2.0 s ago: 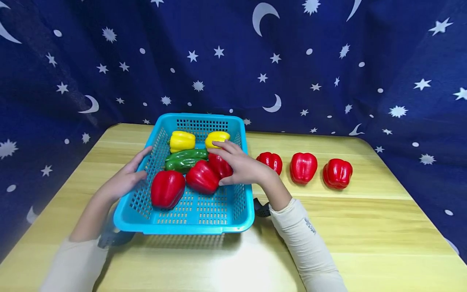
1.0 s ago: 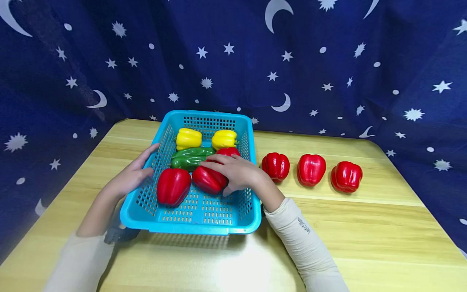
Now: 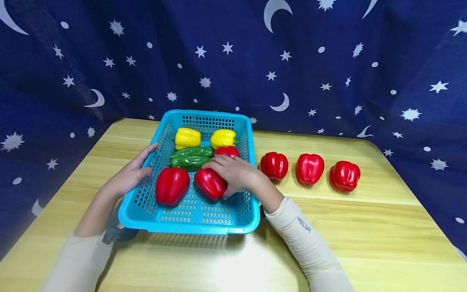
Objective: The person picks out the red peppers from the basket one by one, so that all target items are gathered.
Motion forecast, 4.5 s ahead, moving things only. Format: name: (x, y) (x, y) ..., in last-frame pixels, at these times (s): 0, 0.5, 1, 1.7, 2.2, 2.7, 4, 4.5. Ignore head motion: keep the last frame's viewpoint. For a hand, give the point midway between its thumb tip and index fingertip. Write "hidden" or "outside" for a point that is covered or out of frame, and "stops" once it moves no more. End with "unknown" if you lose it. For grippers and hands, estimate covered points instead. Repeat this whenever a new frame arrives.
red bell pepper: (211, 183) (210, 182) (208, 175) (244, 165) (270, 173) (278, 184) (277, 205) (278, 209)
right hand: (217, 185) (214, 184) (215, 175) (256, 166) (281, 175) (287, 187) (282, 206) (283, 206)

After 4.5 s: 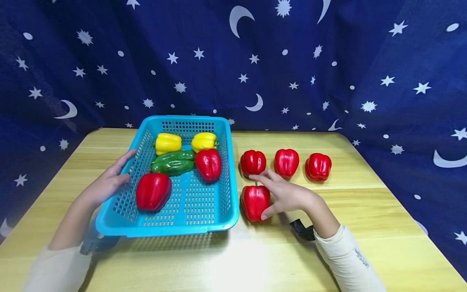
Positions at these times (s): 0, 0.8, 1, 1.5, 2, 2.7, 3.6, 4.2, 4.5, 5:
red bell pepper: (208, 165) (208, 165) (208, 165) (208, 165) (208, 165) (208, 165) (204, 166) (204, 166) (202, 164) (204, 156)
right hand: (260, 199) (258, 199) (258, 199) (257, 199) (257, 193) (234, 159) (207, 164) (208, 165) (206, 163) (208, 154)

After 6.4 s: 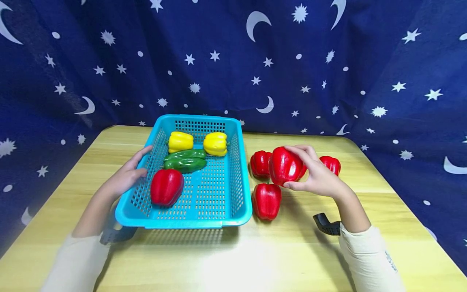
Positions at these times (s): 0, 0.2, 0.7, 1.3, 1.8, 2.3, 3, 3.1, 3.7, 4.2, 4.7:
red bell pepper: (286, 166) (297, 170) (305, 182) (301, 193) (300, 194) (300, 194) (303, 198) (303, 198) (303, 197) (297, 196) (297, 196)
right hand: (292, 166) (303, 172) (309, 187) (305, 196) (305, 197) (305, 197) (306, 197) (306, 197) (305, 194) (307, 186) (286, 164)

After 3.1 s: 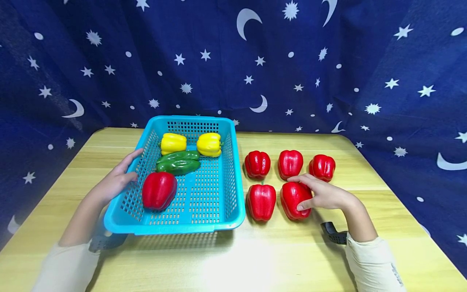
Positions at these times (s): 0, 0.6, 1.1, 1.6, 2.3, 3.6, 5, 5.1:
red bell pepper: (159, 191) (159, 191) (159, 191) (159, 191) (159, 191) (156, 192) (161, 174) (161, 172)
right hand: (300, 197) (299, 194) (302, 186) (280, 165) (212, 134) (156, 191) (160, 173) (161, 171)

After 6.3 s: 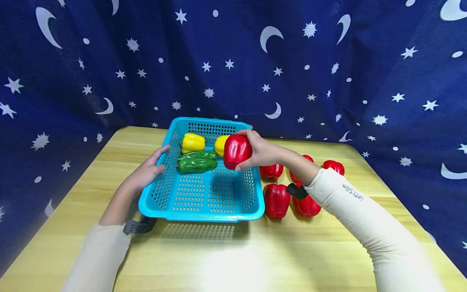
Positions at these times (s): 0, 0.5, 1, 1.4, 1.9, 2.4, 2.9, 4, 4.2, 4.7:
red bell pepper: (238, 152) (260, 155) (278, 162) (299, 172) (323, 174) (335, 179) (338, 182) (341, 193) (341, 196) (340, 203)
right hand: (242, 150) (265, 153) (284, 162) (306, 172) (330, 175) (343, 181) (348, 185) (351, 194) (350, 198) (347, 206)

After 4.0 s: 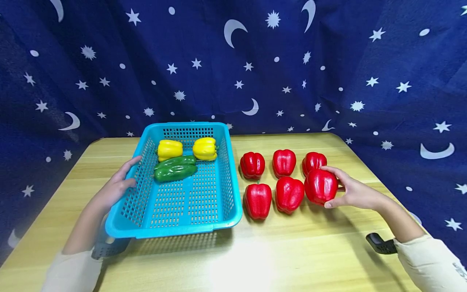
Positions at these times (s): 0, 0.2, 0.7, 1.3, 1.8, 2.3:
red bell pepper: (321, 187) (321, 190) (321, 197) stops
right hand: (330, 187) (330, 191) (328, 199) stops

